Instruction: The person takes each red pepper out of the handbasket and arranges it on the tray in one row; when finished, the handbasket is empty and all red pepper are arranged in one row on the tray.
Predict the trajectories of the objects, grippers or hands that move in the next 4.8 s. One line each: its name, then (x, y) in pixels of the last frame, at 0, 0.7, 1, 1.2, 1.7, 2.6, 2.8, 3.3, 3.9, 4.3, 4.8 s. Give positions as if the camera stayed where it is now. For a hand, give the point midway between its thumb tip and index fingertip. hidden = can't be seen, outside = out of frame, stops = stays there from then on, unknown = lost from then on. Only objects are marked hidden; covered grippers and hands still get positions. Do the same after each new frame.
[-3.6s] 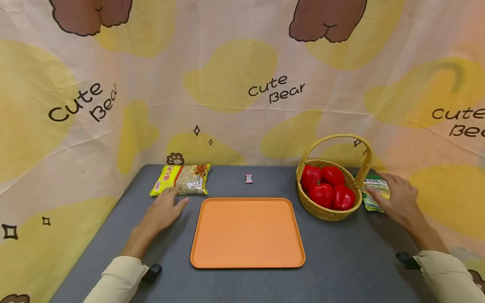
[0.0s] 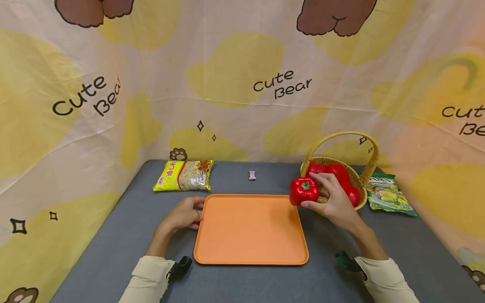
red bell pepper: (304, 191) (270, 196) (257, 197) (250, 197) (234, 199) (221, 200) stops
right hand: (303, 188) (268, 194) (253, 196) (247, 196) (231, 198) (216, 199) (216, 198) (216, 199) (223, 196) (243, 192) (281, 189)

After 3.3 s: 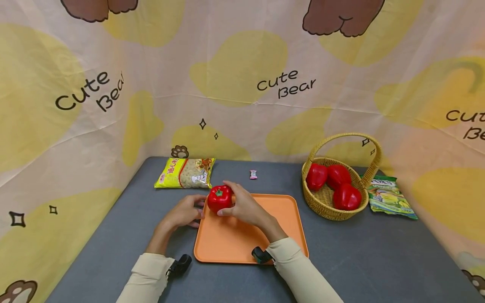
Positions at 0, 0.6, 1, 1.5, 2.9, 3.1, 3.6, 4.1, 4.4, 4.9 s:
red bell pepper: (347, 198) (347, 198) (347, 198) (347, 198) (347, 198) (346, 197) (345, 197) (340, 196) (336, 196) (332, 196)
right hand: (217, 197) (225, 195) (244, 192) (283, 189) (344, 186) (342, 187) (339, 189) (337, 188) (338, 188) (333, 191)

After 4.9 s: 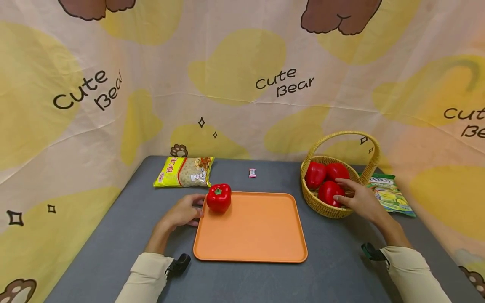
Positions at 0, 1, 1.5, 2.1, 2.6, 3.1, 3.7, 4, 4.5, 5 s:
red bell pepper: (330, 194) (331, 194) (332, 193) (332, 187) (315, 183) (288, 186) (261, 194) (254, 194) (248, 197) (247, 196)
right hand: (332, 189) (333, 190) (331, 190) (332, 183) (312, 181) (285, 184) (258, 192) (250, 191) (244, 192) (244, 195)

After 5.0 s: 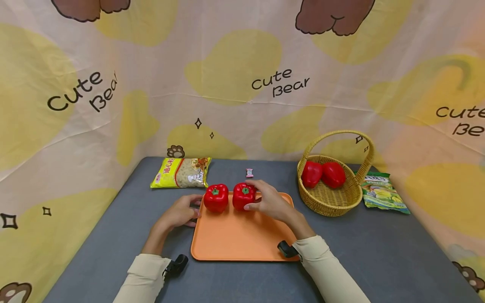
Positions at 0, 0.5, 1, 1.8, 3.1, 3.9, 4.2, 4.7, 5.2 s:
red bell pepper: (311, 173) (311, 173) (311, 173) (311, 173) (309, 173) (311, 180) (311, 181) (312, 184) (315, 186)
right hand: (242, 195) (240, 195) (254, 193) (307, 179) (312, 162) (312, 170) (313, 173) (315, 179) (315, 179)

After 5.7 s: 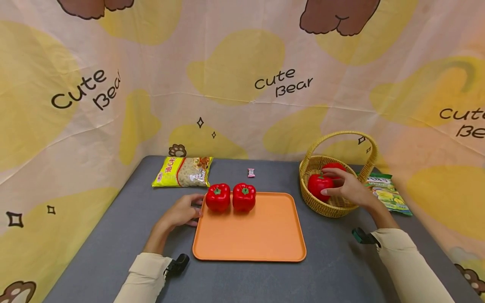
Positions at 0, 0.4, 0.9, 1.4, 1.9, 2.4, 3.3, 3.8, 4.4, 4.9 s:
red bell pepper: (321, 187) (325, 185) (318, 185) (295, 191) (279, 196) (273, 198) (270, 199) stops
right hand: (320, 181) (325, 178) (319, 179) (294, 186) (277, 194) (270, 197) (268, 198) (266, 198) (273, 197) (297, 190)

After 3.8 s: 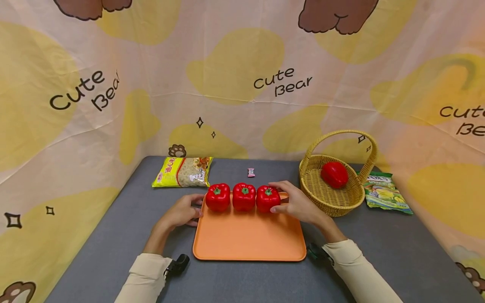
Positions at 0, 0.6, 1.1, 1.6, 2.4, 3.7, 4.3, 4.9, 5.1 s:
right hand: (266, 198) (273, 197) (297, 190) (314, 180) (324, 164) (323, 169) (321, 173) (327, 172) (329, 172)

